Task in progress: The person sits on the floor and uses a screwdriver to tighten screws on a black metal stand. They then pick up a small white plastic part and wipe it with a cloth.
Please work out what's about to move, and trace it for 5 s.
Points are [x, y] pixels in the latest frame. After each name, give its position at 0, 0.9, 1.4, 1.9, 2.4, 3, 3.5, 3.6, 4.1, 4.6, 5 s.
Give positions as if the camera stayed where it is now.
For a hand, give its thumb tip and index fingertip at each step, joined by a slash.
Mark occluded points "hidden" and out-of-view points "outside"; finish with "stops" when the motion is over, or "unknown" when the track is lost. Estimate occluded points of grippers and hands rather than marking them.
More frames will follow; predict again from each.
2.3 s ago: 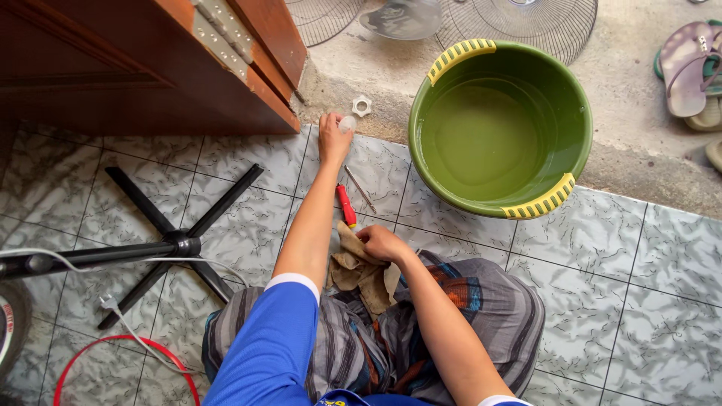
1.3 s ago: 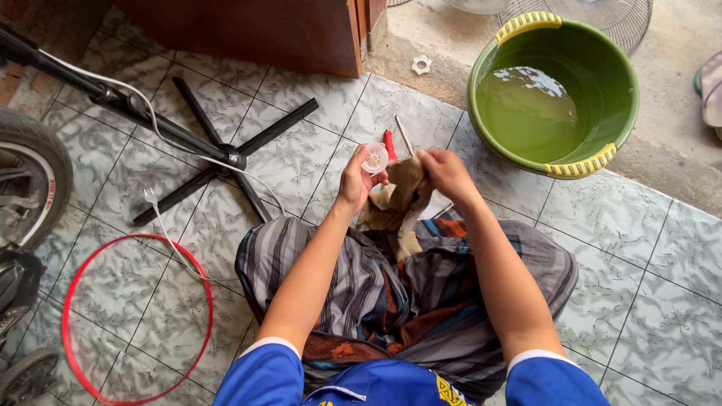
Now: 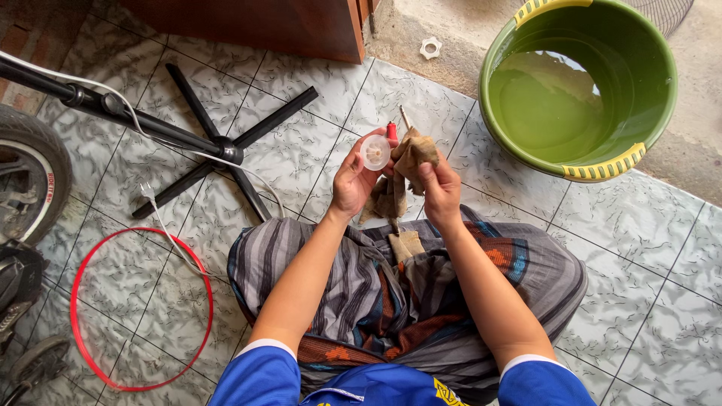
small white round plastic cap: [376, 151] [387, 166] [380, 155] [395, 176] [413, 171] [385, 157] [380, 157] [384, 157] [375, 159] [382, 158] [386, 160]
tattered tan cloth: [404, 171] [396, 186] [412, 179] [412, 191] [412, 194] [414, 178] [411, 175] [409, 174] [385, 177] [390, 181] [391, 185]
left hand: [357, 152]/[383, 130] [398, 185]/[398, 146] [399, 175]/[380, 133] [401, 189]/[401, 154] [403, 178]/[404, 170] [372, 156]/[372, 160] [370, 155]/[369, 147] [375, 160]/[374, 136] [375, 160]/[380, 143] [380, 167]/[384, 142] [391, 173]/[388, 145]
right hand: [423, 165]/[413, 156] [397, 173]/[401, 164] [434, 154]/[434, 141] [407, 164]/[408, 159] [425, 149]/[420, 150] [438, 138]/[432, 138] [443, 147]/[436, 140] [433, 151]/[425, 141] [384, 173]/[386, 154] [380, 171]/[390, 149] [391, 166]/[394, 144]

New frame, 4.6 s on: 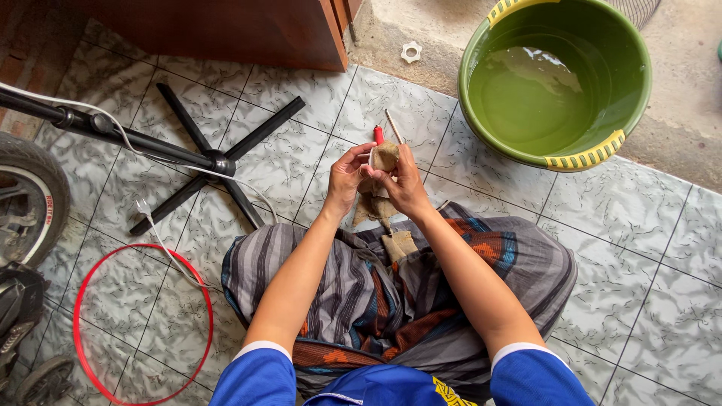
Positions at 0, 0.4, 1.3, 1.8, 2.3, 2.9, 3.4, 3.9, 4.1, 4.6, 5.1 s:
small white round plastic cap: [372, 159] [376, 160] [374, 153] [383, 161] [391, 170] [387, 163] [385, 158] [370, 147] [377, 156] stops
tattered tan cloth: [381, 180] [383, 185] [399, 176] [385, 175] [398, 182] [390, 177] [397, 181] [399, 177] [387, 178] stops
left hand: [370, 167]/[374, 144] [382, 173]/[378, 146] [376, 164]/[373, 137] [382, 175]/[380, 147] [393, 183]/[391, 156] [385, 178]/[382, 141] [388, 176]/[385, 144] [375, 164]/[370, 140] [379, 169]/[377, 146] stops
right hand: [370, 171]/[380, 150] [383, 167]/[384, 146] [425, 148]/[421, 138] [386, 164]/[392, 149] [404, 151]/[399, 148] [396, 155]/[388, 148] [402, 152]/[399, 150] [412, 148]/[411, 141] [391, 160]/[391, 150] [385, 161]/[388, 154] [394, 156]/[390, 151]

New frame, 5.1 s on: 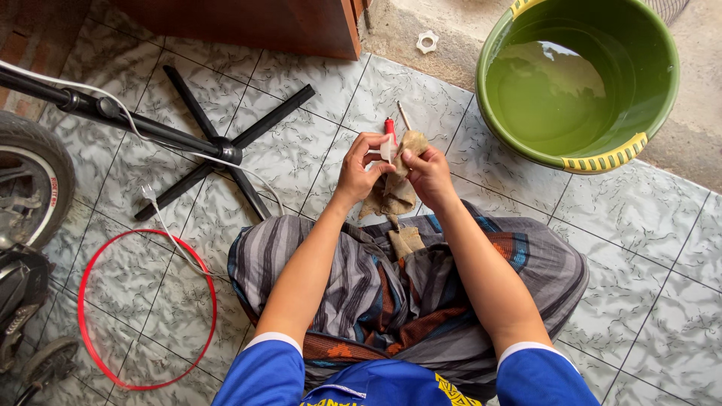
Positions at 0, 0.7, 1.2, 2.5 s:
small white round plastic cap: [388, 150] [392, 152] [387, 149] [348, 158]
left hand: [394, 167]/[388, 139] [398, 169]/[395, 143] [397, 164]/[388, 139] [338, 158]/[336, 150]
right hand: [407, 150]/[403, 144] [401, 155]/[403, 153] [406, 149]/[405, 146] [424, 141]/[421, 142]

